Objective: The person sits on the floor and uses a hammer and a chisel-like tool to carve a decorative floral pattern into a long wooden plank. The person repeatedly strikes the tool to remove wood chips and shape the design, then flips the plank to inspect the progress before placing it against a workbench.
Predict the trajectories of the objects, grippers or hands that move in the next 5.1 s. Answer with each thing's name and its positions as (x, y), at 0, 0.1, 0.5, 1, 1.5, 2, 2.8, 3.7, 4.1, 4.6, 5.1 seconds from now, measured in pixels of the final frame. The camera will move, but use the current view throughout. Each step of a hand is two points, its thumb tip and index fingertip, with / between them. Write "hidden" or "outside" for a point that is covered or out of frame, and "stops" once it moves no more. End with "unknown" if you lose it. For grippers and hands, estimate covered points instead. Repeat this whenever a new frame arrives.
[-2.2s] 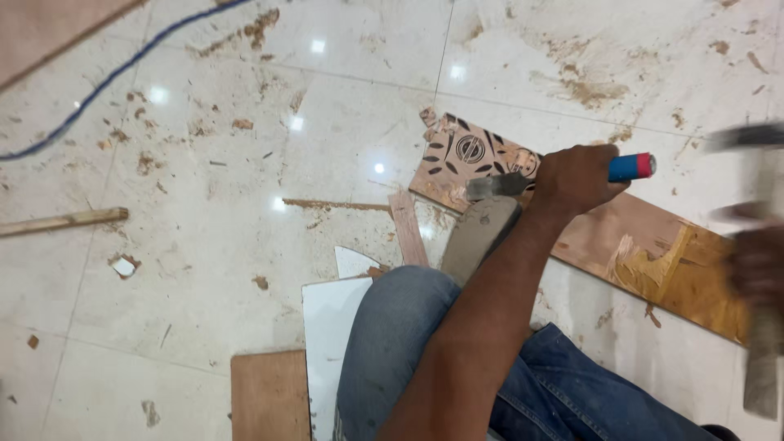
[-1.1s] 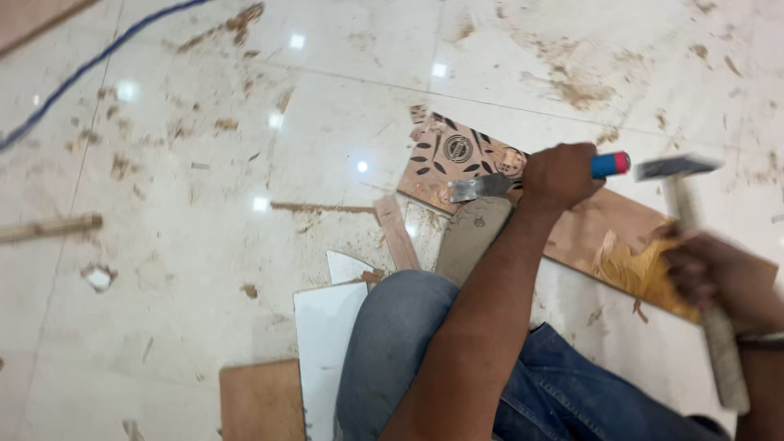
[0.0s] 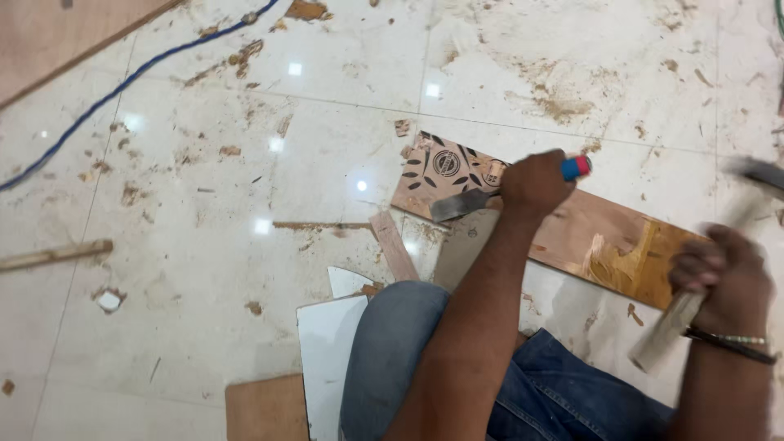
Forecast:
chisel with blue and red handle: (514, 187) (523, 190) (519, 186) (513, 190) (512, 193) (506, 198) (503, 197) (502, 194) (503, 197) (496, 190) (491, 186)
hammer with wooden handle: (710, 257) (709, 285) (700, 315) (735, 337) (627, 276) (689, 268) (654, 278) (665, 272) (678, 265) (635, 280) (617, 288)
left hand: (571, 183)/(560, 168) (582, 189)/(573, 172) (576, 186)/(568, 165) (572, 187)/(561, 168) (569, 191)/(561, 179) (559, 196)/(552, 184) (562, 199)/(552, 182) (559, 202)/(551, 184) (559, 198)/(547, 182) (552, 192)/(543, 181) (550, 193)/(543, 179)
right hand: (722, 237)/(703, 242) (748, 257)/(733, 259) (719, 288)/(702, 290) (746, 263)/(726, 260) (659, 240)/(643, 255) (685, 251)/(679, 251) (693, 250)/(667, 254) (634, 249)/(623, 257) (672, 231)/(654, 240) (633, 239)/(613, 250) (612, 253)/(591, 260)

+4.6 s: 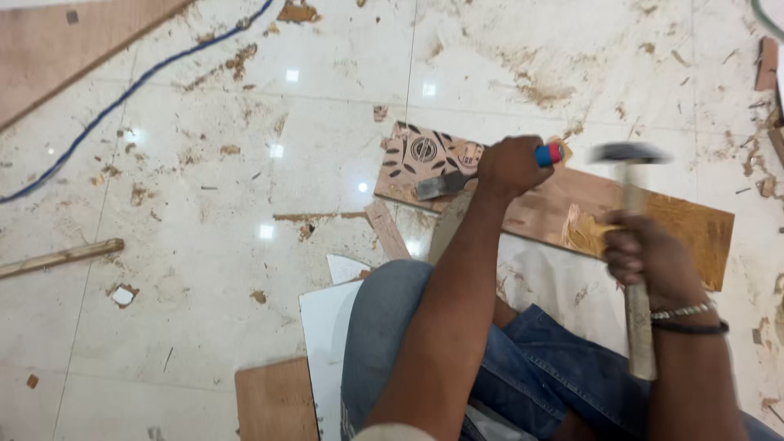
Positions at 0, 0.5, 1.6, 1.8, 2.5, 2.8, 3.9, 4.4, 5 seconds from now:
chisel with blue and red handle: (492, 170) (488, 167) (517, 164) (613, 183) (766, 286) (769, 293) (773, 289) (769, 291) (766, 291)
hammer with wooden handle: (635, 251) (617, 261) (635, 304) (636, 325) (669, 331) stops
long plywood plank with floral print: (554, 203) (554, 203) (554, 203) (554, 203) (554, 203) (554, 203) (694, 221) (695, 223) (697, 228)
left hand: (549, 169)/(540, 159) (547, 170)/(539, 157) (580, 168)/(568, 150) (683, 212)/(670, 184) (516, 152)/(485, 113) (434, 150)/(394, 141) (492, 170)/(492, 128) (489, 136)/(480, 128) (540, 125)/(521, 130)
right hand: (632, 211)/(612, 223) (611, 226)/(590, 235) (636, 323)/(639, 302) (624, 332)/(622, 308) (727, 288)/(724, 282) (734, 287)/(730, 280) stops

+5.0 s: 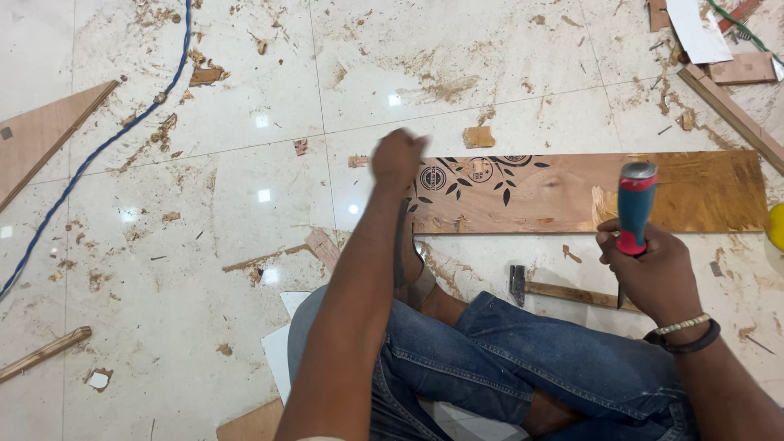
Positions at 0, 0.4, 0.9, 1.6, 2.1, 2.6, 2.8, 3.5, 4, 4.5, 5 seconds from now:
chisel with blue and red handle: (631, 236) (601, 230) (374, 112) (387, 124) (401, 124) (410, 128) (406, 127) (352, 131) (462, 169) stops
hammer with wooden handle: (584, 296) (584, 296) (584, 296) (579, 299) (594, 290) (466, 101) (441, 102) (622, 269) (597, 253) (694, 294) (608, 250)
left hand: (429, 144)/(417, 151) (620, 256)/(614, 229) (381, 76)/(375, 83) (409, 93)/(398, 106) (424, 100)/(412, 102) (431, 102)/(420, 107) (426, 102)/(418, 108) (344, 87)/(340, 96) (504, 172)/(498, 154) (495, 157)/(485, 145) (502, 166)/(490, 149)
right hand: (601, 236)/(604, 233) (586, 245)/(588, 230) (539, 291)/(546, 266) (543, 305)/(551, 286) (545, 269)/(552, 268) (453, 114)/(472, 75) (439, 119)/(448, 96) (611, 236)/(602, 222) (587, 226)/(575, 214) (684, 242)/(667, 240) (653, 205)/(633, 211)

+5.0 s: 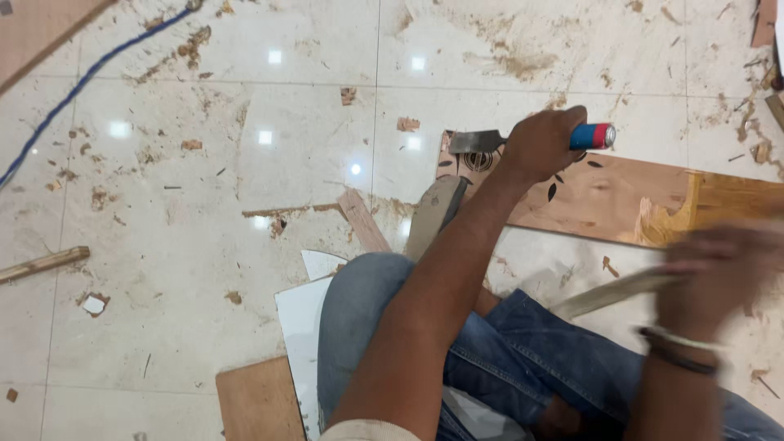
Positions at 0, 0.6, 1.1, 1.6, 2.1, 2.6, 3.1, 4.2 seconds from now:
chisel with blue and red handle: (533, 138) (522, 144) (523, 146) (529, 141) (527, 146) (518, 149) (497, 148) (432, 155)
hammer with wooden handle: (680, 269) (704, 252) (625, 264) (593, 259) (631, 256) (621, 271) (586, 283) (597, 256)
left hand: (582, 151)/(575, 129) (568, 151)/(566, 143) (564, 155)/(567, 144) (555, 157)/(565, 142) (550, 164)/(555, 151) (543, 170)/(553, 157) (527, 164)/(533, 154) (460, 131)/(448, 115)
right hand: (755, 235)/(733, 236) (713, 217)/(695, 206) (631, 239)/(621, 235) (619, 241)/(600, 238) (673, 235)/(656, 232) (630, 239)/(611, 239) (583, 248)/(563, 252) (608, 243)/(630, 246)

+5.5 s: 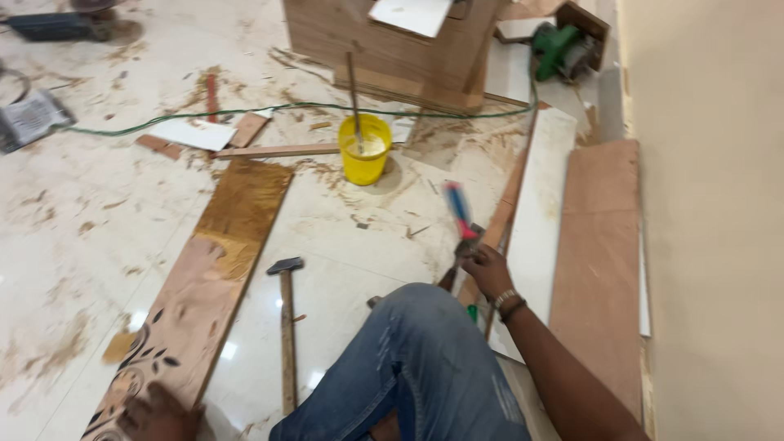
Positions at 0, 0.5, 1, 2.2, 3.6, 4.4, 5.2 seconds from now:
chisel with blue and red handle: (464, 230) (521, 261) (539, 270) (539, 270) hidden hidden hidden
long plywood plank with floral print: (196, 300) (185, 295) (172, 289) (172, 334) (197, 310) (196, 265) (195, 302)
right hand: (460, 258)/(465, 253) (503, 280)/(521, 269) (437, 248)/(446, 227) (251, 308)/(256, 298) (232, 324)/(229, 321) (244, 308)/(222, 332) (215, 341)/(194, 339)

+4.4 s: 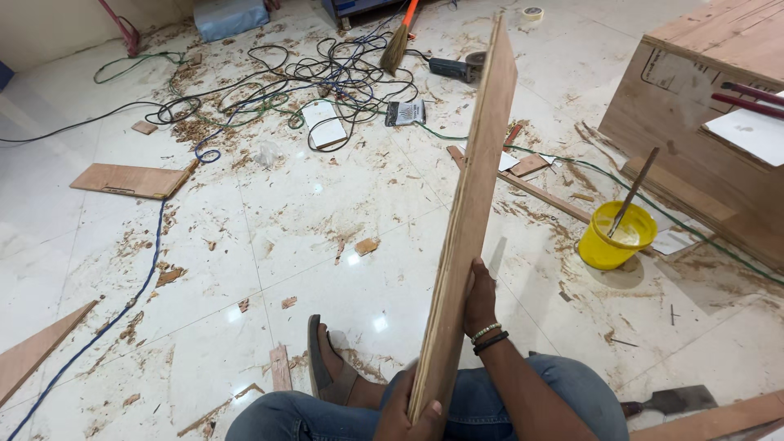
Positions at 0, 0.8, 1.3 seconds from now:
long plywood plank with floral print: (468, 220) (461, 237) (418, 242)
left hand: (435, 402)/(421, 363) (369, 364)/(368, 338) (324, 406)/(304, 379)
right hand: (480, 261)/(455, 268) (463, 260)/(450, 253) (436, 278)/(417, 247)

